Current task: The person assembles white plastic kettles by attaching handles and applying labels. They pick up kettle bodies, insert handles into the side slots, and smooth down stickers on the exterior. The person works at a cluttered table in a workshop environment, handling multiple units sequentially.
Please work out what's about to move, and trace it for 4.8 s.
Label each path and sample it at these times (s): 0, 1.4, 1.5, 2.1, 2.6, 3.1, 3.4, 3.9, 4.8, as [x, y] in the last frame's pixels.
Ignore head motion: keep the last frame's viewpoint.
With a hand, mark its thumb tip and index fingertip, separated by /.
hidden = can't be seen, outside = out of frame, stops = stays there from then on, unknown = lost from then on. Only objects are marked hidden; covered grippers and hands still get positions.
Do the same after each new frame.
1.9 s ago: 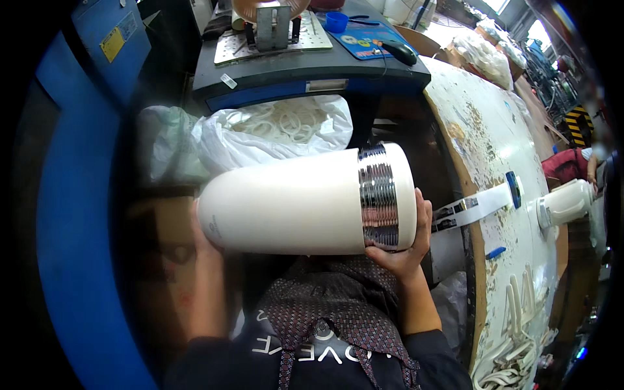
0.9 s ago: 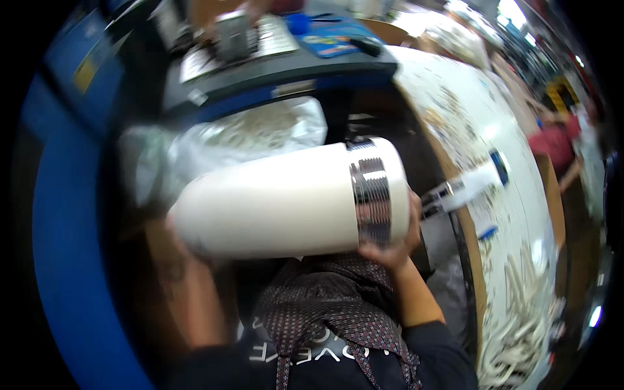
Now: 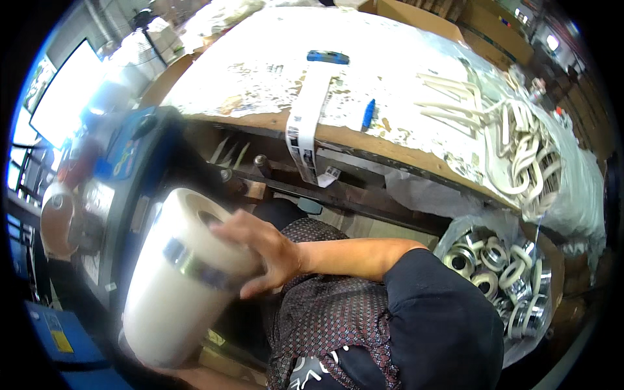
white kettle body: [174, 304] [227, 327] [218, 328] [209, 308] [238, 301] [233, 317] [220, 321] [362, 40] outside
chrome-ringed kettle base: [207, 239] hidden hidden [226, 273] hidden hidden hidden [320, 120] hidden
white U-shaped handle: hidden [206, 205] [199, 229] [188, 250] [187, 254] [184, 229] [136, 308] [438, 73] hidden
left hand: [135, 350]/[131, 327] [256, 331]/[239, 340] [255, 337]/[236, 346] [276, 351]/[236, 332] [216, 301]/[202, 276] [234, 300]/[232, 286] [164, 319]/[175, 307] [267, 269]/[271, 267] [279, 270]/[277, 267]
right hand: [234, 264]/[219, 204] [244, 190]/[239, 199] [223, 220]/[220, 228] [231, 259]/[227, 248] [218, 248]/[212, 230] [272, 301]/[247, 292] [250, 312]/[234, 281] [411, 57]/[413, 72] [317, 78]/[318, 71]

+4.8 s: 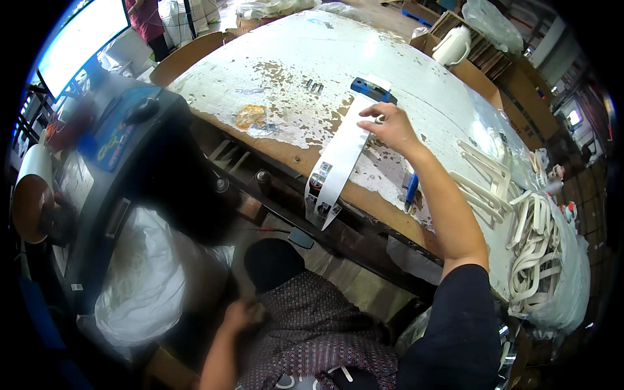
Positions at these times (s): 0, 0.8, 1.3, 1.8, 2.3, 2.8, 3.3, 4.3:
printed sticker label: hidden hidden [241, 287] [239, 284] [234, 273] [234, 272] [236, 283] [230, 285]
left hand: [257, 308]/[254, 302] [259, 312]/[254, 300] [258, 312]/[252, 301] [228, 291]/[232, 291] [222, 284]/[225, 279] [266, 300]/[263, 291] [270, 307]/[263, 294] [270, 310]/[264, 295]
right hand: [359, 124]/[362, 115] [327, 189]/[331, 171] [249, 276]/[248, 271] [252, 276]/[250, 271] [253, 268]/[251, 267] [254, 270]/[254, 270] [250, 279]/[250, 277] [247, 282]/[244, 279]

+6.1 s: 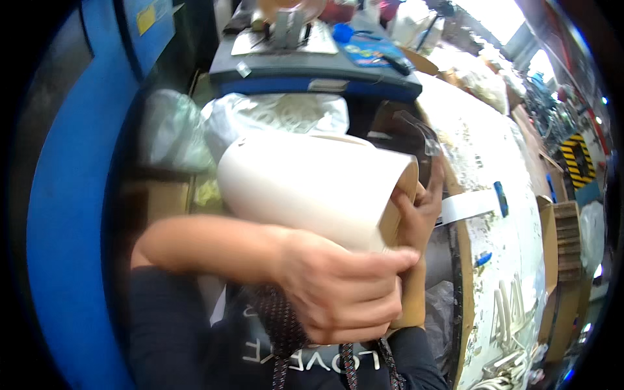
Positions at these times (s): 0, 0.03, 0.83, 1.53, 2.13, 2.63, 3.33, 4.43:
printed sticker label: [417, 129] [456, 152] [319, 255] [318, 256] [353, 279] hidden hidden hidden
white kettle body: [317, 185] [338, 175] [330, 196] [327, 196] [318, 209] [333, 236] [323, 225] [365, 226]
thin white plastic sprue: hidden hidden hidden hidden [297, 123] [326, 213] [478, 47] hidden
left hand: [371, 306]/[378, 294] [375, 301]/[393, 297] [306, 259]/[301, 243] [296, 244]/[290, 244] [290, 151]/[322, 110] [314, 216]/[359, 159] [331, 244]/[333, 207] [368, 264]/[364, 158]
right hand: [391, 192]/[433, 160] [404, 194]/[453, 168] [340, 257]/[340, 255] [341, 254]/[353, 248] [385, 225]/[373, 212] [323, 222]/[340, 216] [462, 98]/[464, 94] [379, 240]/[378, 220]

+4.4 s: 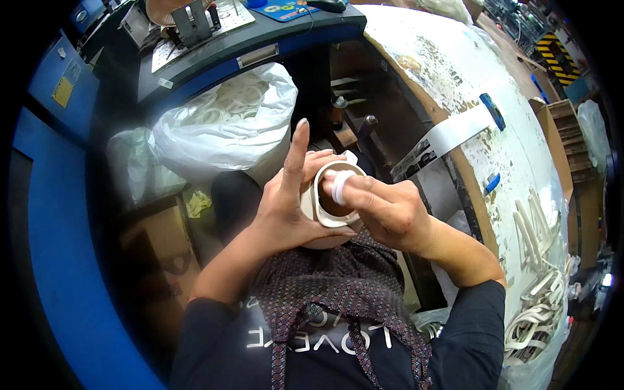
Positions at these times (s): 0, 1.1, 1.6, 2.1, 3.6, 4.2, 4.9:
white kettle body: [330, 200] [311, 196] outside outside hidden hidden hidden
white kettle body: [174, 10] hidden outside [95, 69] [267, 201] [266, 192] [245, 198]
left hand: [353, 237]/[296, 123] [215, 160]/[227, 159] [160, 20]/[150, 26] [115, 110]/[117, 103] [182, 147]/[188, 138] [160, 139]/[178, 126] [150, 156]/[166, 149]
right hand: [356, 207]/[343, 187] [362, 179]/[352, 170] [382, 19]/[378, 16] outside [395, 254]/[400, 240] [413, 342]/[422, 344] [442, 320]/[457, 318]

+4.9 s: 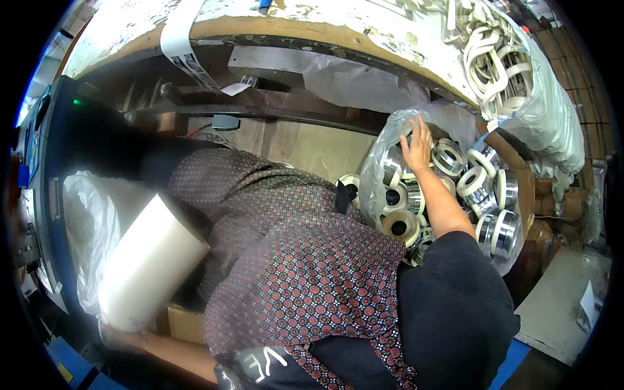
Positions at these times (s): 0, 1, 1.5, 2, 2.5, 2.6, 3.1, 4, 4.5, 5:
white kettle body: [151, 263] [141, 238] [104, 267] [99, 274] [79, 238] [91, 263] [104, 263] [137, 245] [134, 244] [93, 293]
chrome-ringed kettle base: hidden [106, 169] [128, 156] [105, 188] [109, 117] [152, 140] [172, 213] hidden hidden [105, 238]
white U-shaped handle: hidden hidden hidden hidden hidden hidden hidden [382, 19] outside [63, 157]
left hand: [101, 322]/[103, 303] [126, 310]/[119, 283] [123, 348]/[110, 322] [121, 338]/[109, 317] [104, 371]/[73, 344] outside/[92, 381] [64, 333]/[57, 306] [100, 269]/[98, 272] [107, 269]/[106, 274] [160, 301]/[143, 302]
right hand: [405, 136]/[416, 121] [144, 206]/[103, 143] [126, 175]/[130, 161] [128, 213]/[108, 166] [115, 138]/[107, 96] [125, 125]/[127, 129] outside [398, 10]/[392, 11] outside [113, 166]/[131, 165]

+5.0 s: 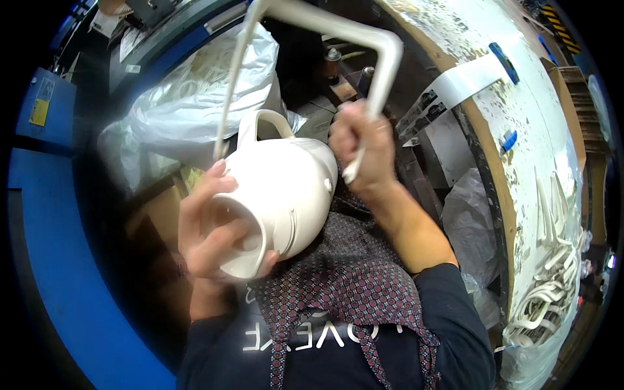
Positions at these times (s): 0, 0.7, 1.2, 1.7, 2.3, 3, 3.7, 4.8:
white kettle body: [275, 200] [291, 194] [289, 200] [230, 250] [586, 123] hidden hidden hidden
chrome-ringed kettle base: [324, 161] hidden hidden hidden [541, 138] [565, 72] hidden hidden
white U-shaped handle: [327, 24] [258, 54] [242, 92] [96, 167] [582, 88] hidden hidden hidden
left hand: [287, 257]/[247, 227] [254, 192]/[198, 146] [258, 152]/[261, 122] [147, 159]/[161, 119] [299, 136]/[300, 139] [249, 186]/[255, 172] [240, 195]/[257, 185] [523, 154]/[525, 137]
right hand: [356, 104]/[367, 127] [322, 124]/[308, 130] [326, 238]/[304, 177] [291, 222]/[296, 166] [583, 139]/[578, 147] [522, 146]/[537, 139] [516, 190]/[526, 178] [493, 171]/[508, 165]

